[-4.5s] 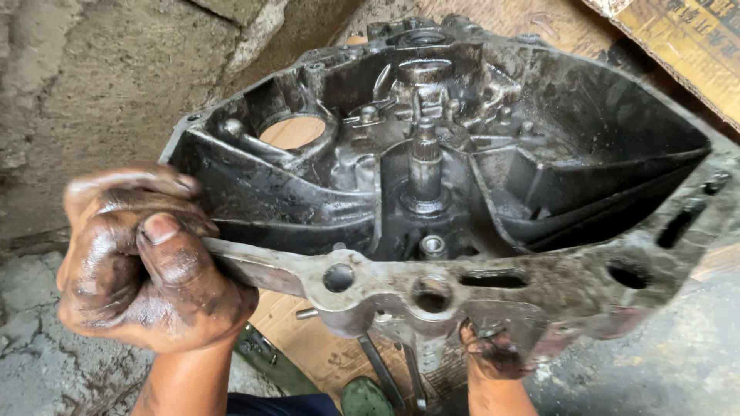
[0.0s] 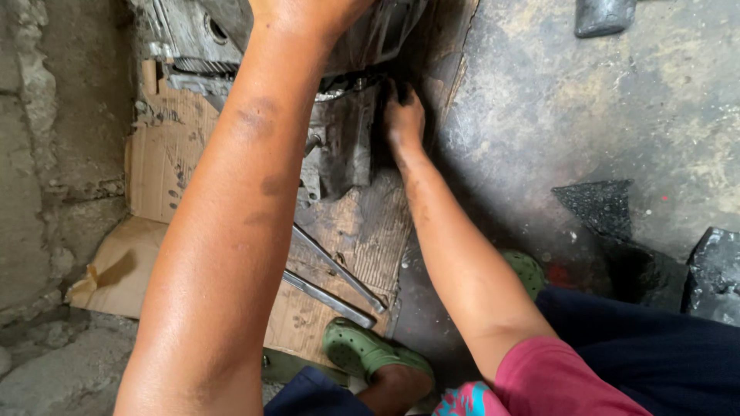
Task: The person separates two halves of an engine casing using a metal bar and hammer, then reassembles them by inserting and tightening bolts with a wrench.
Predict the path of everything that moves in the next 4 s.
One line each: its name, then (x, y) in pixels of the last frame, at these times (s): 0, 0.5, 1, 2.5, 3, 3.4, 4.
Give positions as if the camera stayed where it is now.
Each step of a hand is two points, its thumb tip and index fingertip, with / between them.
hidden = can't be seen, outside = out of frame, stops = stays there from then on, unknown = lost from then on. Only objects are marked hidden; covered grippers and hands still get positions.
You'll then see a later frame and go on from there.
upper engine casing half (bell housing): hidden hidden outside (291, 37) (296, 52) (294, 36) outside
black rubber mallet: (606, 14) (606, 14) (606, 14) (606, 14) (606, 14) (606, 14) outside
right hand: (384, 51)/(399, 52) (437, 25)/(428, 31) unknown

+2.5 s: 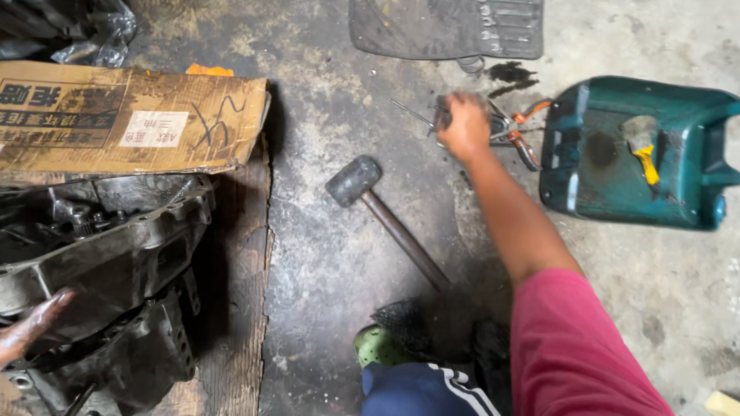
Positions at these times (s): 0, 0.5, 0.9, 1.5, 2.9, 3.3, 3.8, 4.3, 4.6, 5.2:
upper engine casing half (bell housing): (92, 248) (101, 256) (85, 258) (47, 261) (75, 263) (69, 267) (23, 275) (96, 247) (97, 250) (34, 309)
black rubber mallet: (368, 196) (368, 196) (368, 196) (358, 196) (478, 271) stops
grey tool roll of wrenches: (449, 25) (449, 25) (449, 25) (449, 25) (438, 6) (421, 0) (397, 13) (394, 150) (374, 175) (374, 175)
small steel combination wrench: hidden hidden hidden hidden hidden hidden hidden (452, 220) (439, 213) (415, 212)
left hand: outside/(84, 276) outside/(34, 275) unknown
right hand: (440, 114)/(442, 99) (436, 188)/(453, 146) (450, 174)/(463, 156) (388, 207)/(402, 189) (446, 60)/(458, 51) outside/(478, 20) (422, 124)/(434, 134) (414, 267)/(413, 257) (444, 213)/(443, 198) (416, 217)/(418, 198)

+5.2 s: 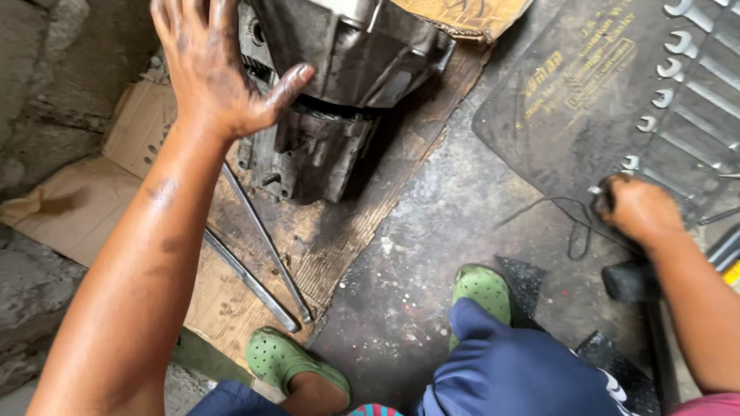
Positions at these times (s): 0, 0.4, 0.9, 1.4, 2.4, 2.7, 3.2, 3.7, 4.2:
small steel combination wrench: (601, 192) (489, 167) (380, 126) (370, 126) (368, 124) (367, 124) (362, 122) (422, 165) (446, 173)
left hand: (297, 79)/outside (268, 93)/(230, 63) (279, 105)/(248, 82) (292, 97)/(264, 79) (296, 96)/(269, 78) (302, 95)/(272, 74) (303, 92)/(267, 71) (374, 178)/(386, 132) (419, 180)/(411, 172)
right hand: (594, 199)/(607, 182) (476, 133)/(470, 137) (379, 126)/(385, 122) (369, 120)/(379, 116) (374, 125)/(389, 118) (367, 123)/(386, 116) (358, 117)/(373, 110) (417, 174)/(439, 150) (454, 187)/(459, 177)

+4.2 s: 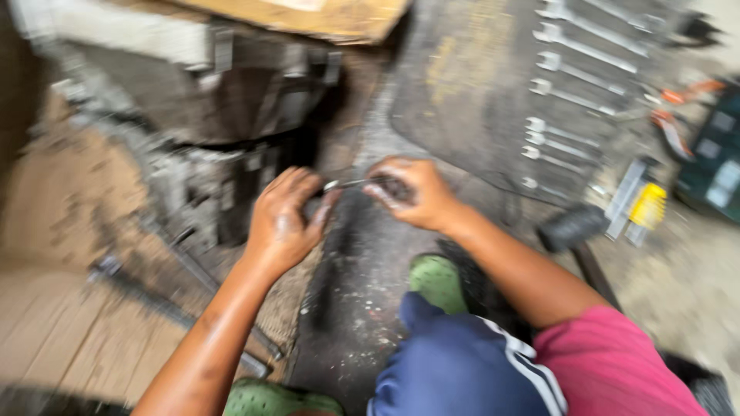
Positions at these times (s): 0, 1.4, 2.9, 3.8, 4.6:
small steel combination wrench: (356, 183) (510, 146) hidden (488, 169) (488, 169)
small steel combination wrench: (549, 192) (549, 192) (470, 112) (289, 143) (271, 142)
left hand: (334, 195)/(324, 189) (349, 221)/(343, 213) (332, 218)/(327, 210) (221, 191)/(218, 186) (175, 163)/(167, 155)
right hand: (374, 191)/(376, 180) (511, 154)/(513, 149) (450, 99)/(453, 100) (291, 147)/(292, 142) (283, 140)/(291, 124)

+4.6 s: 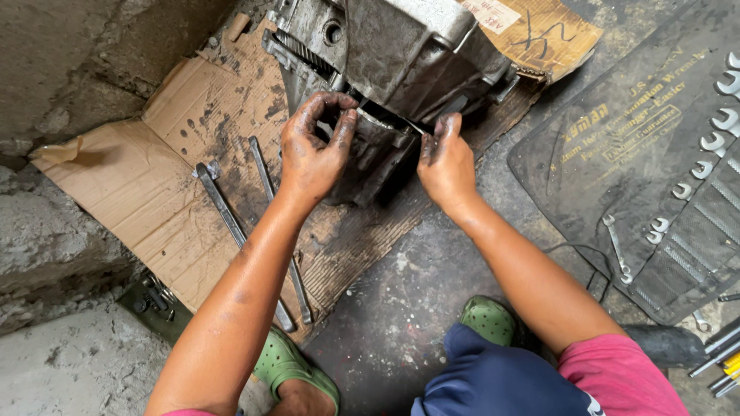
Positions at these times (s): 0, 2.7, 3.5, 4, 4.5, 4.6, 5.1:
upper engine casing half (bell housing): (387, 58) (403, 51) (402, 51) (407, 50) stops
small steel combination wrench: (421, 132) (440, 143) (435, 139) (437, 137) (432, 134) stops
left hand: (352, 114)/(349, 106) (479, 57)/outside (478, 54)/outside (480, 56)/outside (481, 56)/outside stops
right hand: (426, 134)/(441, 124) (448, 148)/(450, 163) (449, 160)/(447, 144) (454, 162)/(452, 143) (446, 150)/(447, 141) (441, 149)/(442, 141) (453, 146)/(451, 134)

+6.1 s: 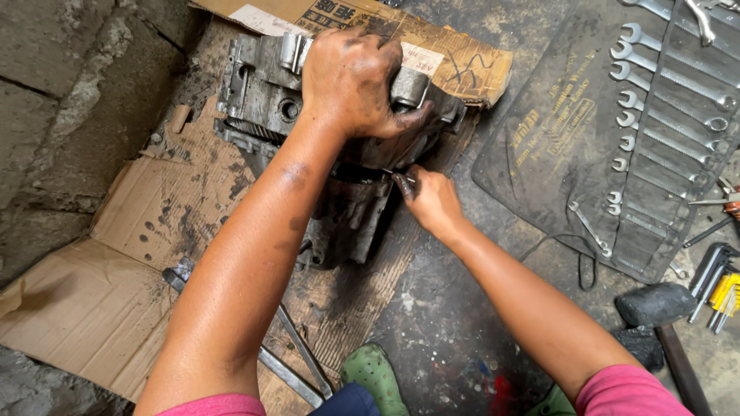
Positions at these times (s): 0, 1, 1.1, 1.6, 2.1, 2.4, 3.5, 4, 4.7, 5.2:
small steel combination wrench: (399, 177) (401, 175) (402, 177) (416, 182) (412, 182) (410, 182) (411, 185) (402, 187) hidden hidden
left hand: (424, 108)/(388, 67) (429, 109)/(396, 70) (429, 112)/(396, 74) (440, 113)/(407, 84) (439, 118)/(411, 86) (439, 115)/(408, 89) (427, 128)/(396, 95) (430, 124)/(398, 94) (437, 122)/(407, 91) (437, 126)/(409, 86)
right hand: (398, 178)/(411, 181) (397, 173)/(409, 183) (398, 174)/(413, 186) (415, 185)/(421, 190) (412, 186)/(420, 188) (416, 188)/(424, 189) (419, 164)/(423, 187) (407, 196)/(410, 197) (399, 177)/(403, 187) (412, 169)/(425, 165)

